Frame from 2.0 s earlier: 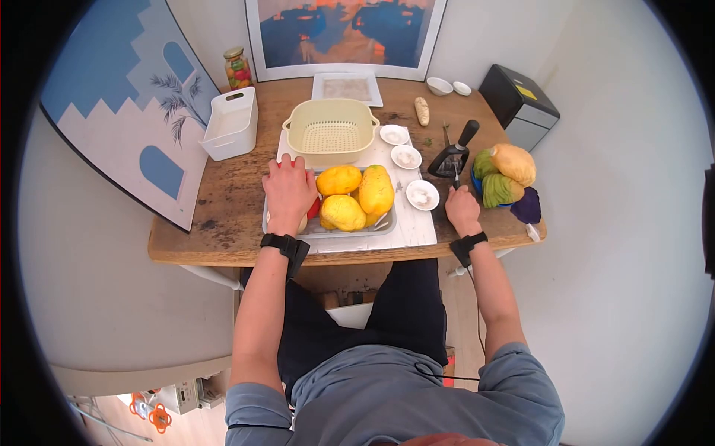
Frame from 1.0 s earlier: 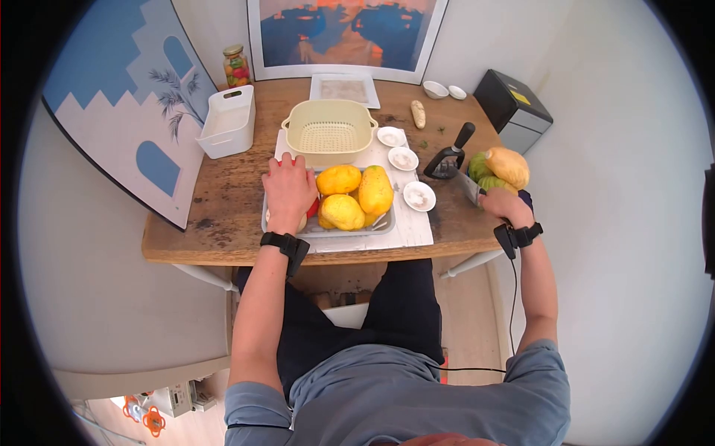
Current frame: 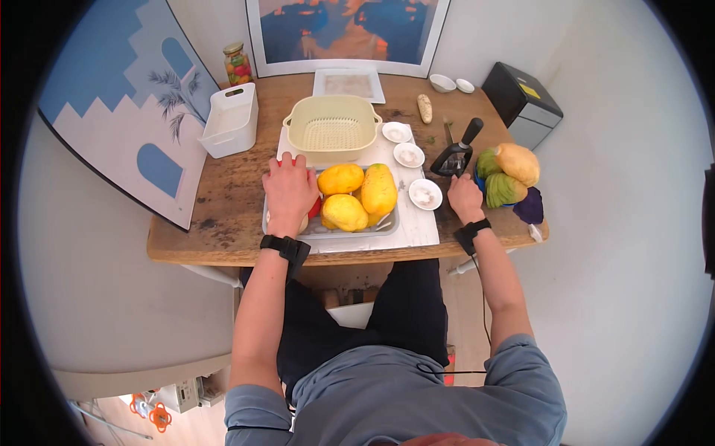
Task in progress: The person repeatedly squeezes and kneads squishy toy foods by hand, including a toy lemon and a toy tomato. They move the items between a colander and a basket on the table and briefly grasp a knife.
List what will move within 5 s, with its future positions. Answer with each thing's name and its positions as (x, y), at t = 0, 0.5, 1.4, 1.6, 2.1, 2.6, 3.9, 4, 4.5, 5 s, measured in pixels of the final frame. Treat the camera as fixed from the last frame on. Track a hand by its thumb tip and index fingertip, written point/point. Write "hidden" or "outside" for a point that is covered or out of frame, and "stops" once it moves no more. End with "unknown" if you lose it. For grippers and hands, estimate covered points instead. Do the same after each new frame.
black-handled kitchen knife: (457, 167) (458, 169) (486, 206) (486, 194) (461, 165) (456, 164) (483, 178) (475, 173) (460, 170) (459, 170)
right hand: (453, 176)/(463, 183) (452, 178)/(462, 186) (486, 208)/(497, 224) (486, 196)/(502, 214) (462, 167)/(469, 184) (453, 170)/(463, 178) (485, 178)/(498, 194) (473, 173)/(487, 190) (457, 181)/(467, 190) (450, 186)/(465, 191)

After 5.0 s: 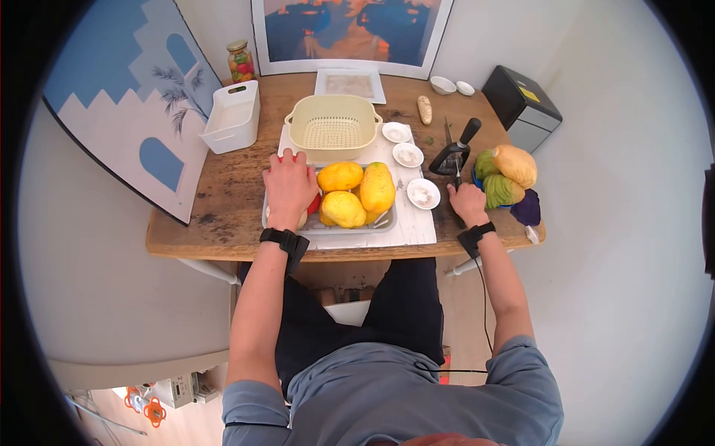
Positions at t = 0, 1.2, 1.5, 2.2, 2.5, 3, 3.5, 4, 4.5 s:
red squishy toy tomato: (287, 159) (293, 164) (295, 166) (299, 164) (302, 162) (296, 158) (292, 151) (293, 147) (306, 177)
left hand: (311, 169)/(300, 161) (308, 167)/(289, 144) (308, 177)/(291, 145) (308, 171)/(299, 149) (312, 164)/(299, 142) (310, 156)/(294, 144) (303, 148)/(286, 132) (277, 131)/(286, 135) (283, 152)/(312, 155)
right hand: (448, 186)/(463, 191) (355, 171)/(368, 160) (342, 159)/(359, 145) (315, 160)/(326, 163) (321, 157)/(326, 163) (323, 153)/(328, 160) (311, 165)/(306, 139) (304, 162)/(301, 125) (304, 168)/(302, 151)

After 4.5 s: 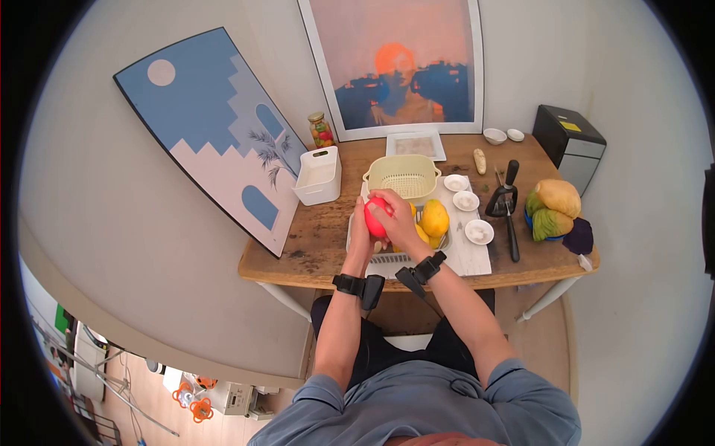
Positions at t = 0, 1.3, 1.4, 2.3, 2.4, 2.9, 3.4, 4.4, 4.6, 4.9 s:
red squishy toy tomato: (377, 216) (394, 269) (395, 268) (391, 247) (399, 249) (381, 251) (397, 256) (400, 259) (408, 258) (408, 261)
left hand: (359, 198)/(381, 201) (366, 242)/(387, 239) (368, 242)/(389, 238) (372, 219)/(394, 226) (385, 219)/(402, 235) (367, 225)/(382, 230) (401, 232)/(403, 246) (385, 246)/(395, 239) (394, 242)/(404, 242) (395, 248)/(404, 248)
right hand: (373, 207)/(372, 196) (400, 252)/(393, 246) (402, 248)/(394, 242) (401, 227)/(395, 223) (411, 230)/(405, 225) (394, 235)/(389, 226) (417, 238)/(406, 226) (401, 248)/(404, 237) (411, 247)/(412, 236) (412, 248)/(413, 238)

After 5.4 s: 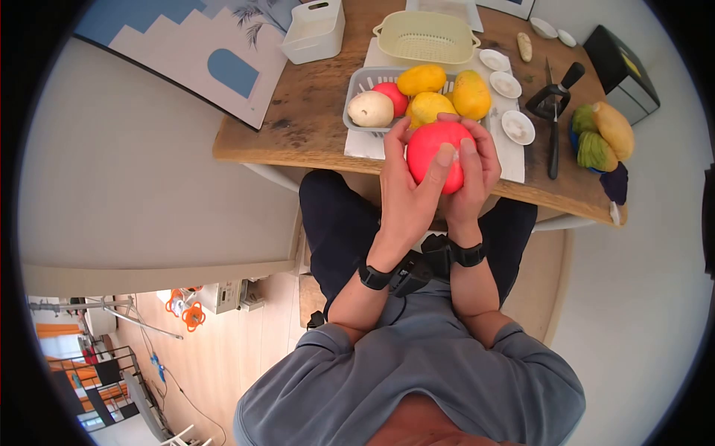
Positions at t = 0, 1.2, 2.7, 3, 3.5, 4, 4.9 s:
red squishy toy tomato: (439, 156) (422, 152) (436, 151) (451, 151) (396, 138) (418, 152) (430, 145)
left hand: (441, 145)/(416, 124) (403, 131)/(416, 125) (405, 129)/(422, 165) (448, 158)/(440, 149) (399, 130)/(387, 107) (379, 125)/(408, 132) (439, 148)/(420, 111)
right hand: (464, 140)/(460, 120) (430, 135)/(424, 118) (450, 130)/(441, 121) (476, 129)/(460, 123) (407, 150)/(415, 118) (395, 170)/(414, 124) (469, 129)/(454, 119)

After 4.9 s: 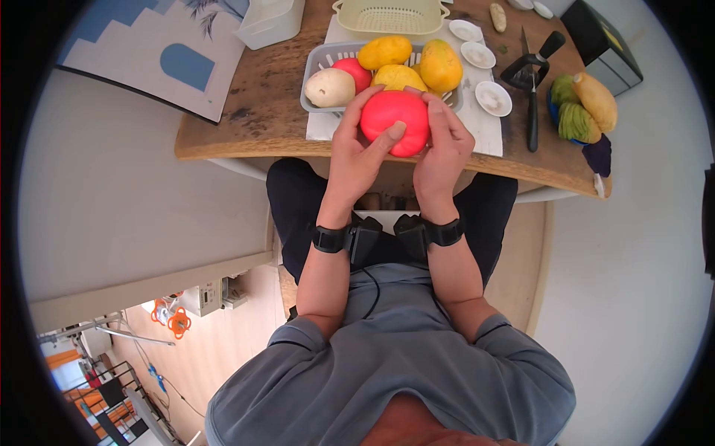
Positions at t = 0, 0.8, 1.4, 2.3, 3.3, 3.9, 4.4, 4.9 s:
red squishy toy tomato: (394, 123) (417, 127) (366, 133) (345, 120) (396, 132) (374, 146) (409, 130) (387, 140)
left hand: (404, 125)/(381, 86) (379, 114)/(406, 133) (328, 105)/(354, 96) (307, 99)/(337, 90) (416, 135)/(403, 94) (336, 110)/(365, 111) (426, 143)/(399, 96) (348, 105)/(390, 112)
right hand: (438, 102)/(421, 92) (418, 107)/(420, 96) (354, 148)/(378, 95) (372, 121)/(378, 128) (426, 106)/(407, 107) (347, 164)/(361, 114) (433, 103)/(413, 104) (364, 157)/(381, 100)

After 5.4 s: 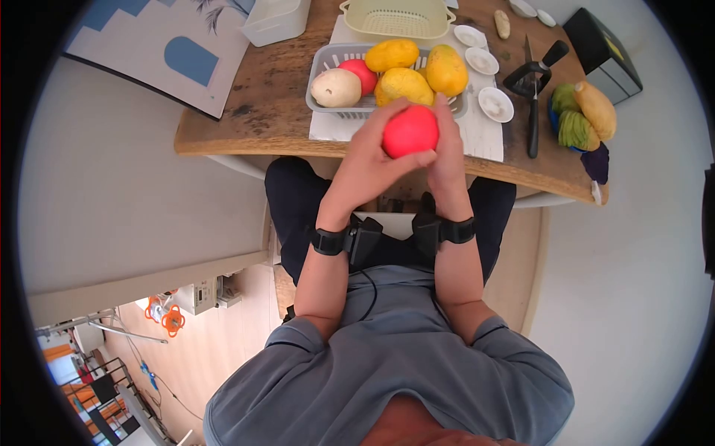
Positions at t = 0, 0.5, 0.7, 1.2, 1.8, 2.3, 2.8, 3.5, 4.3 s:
red squishy toy tomato: (410, 133) (365, 133) (397, 136) (383, 122) (429, 130) (379, 125) (408, 133) (376, 148) (402, 152)
left hand: (425, 149)/(408, 101) (325, 101)/(358, 93) (364, 103)/(382, 106) (389, 114)/(379, 95) (386, 110)/(408, 127) (371, 102)/(379, 96) (407, 123)/(391, 120) (352, 109)/(373, 102) (417, 144)/(421, 122)
right hand: (452, 98)/(413, 103) (351, 153)/(372, 105) (379, 136)/(393, 102) (411, 107)/(388, 123) (455, 115)/(440, 96) (408, 115)/(403, 99) (423, 115)/(419, 98) (365, 152)/(377, 121) (411, 116)/(389, 110)

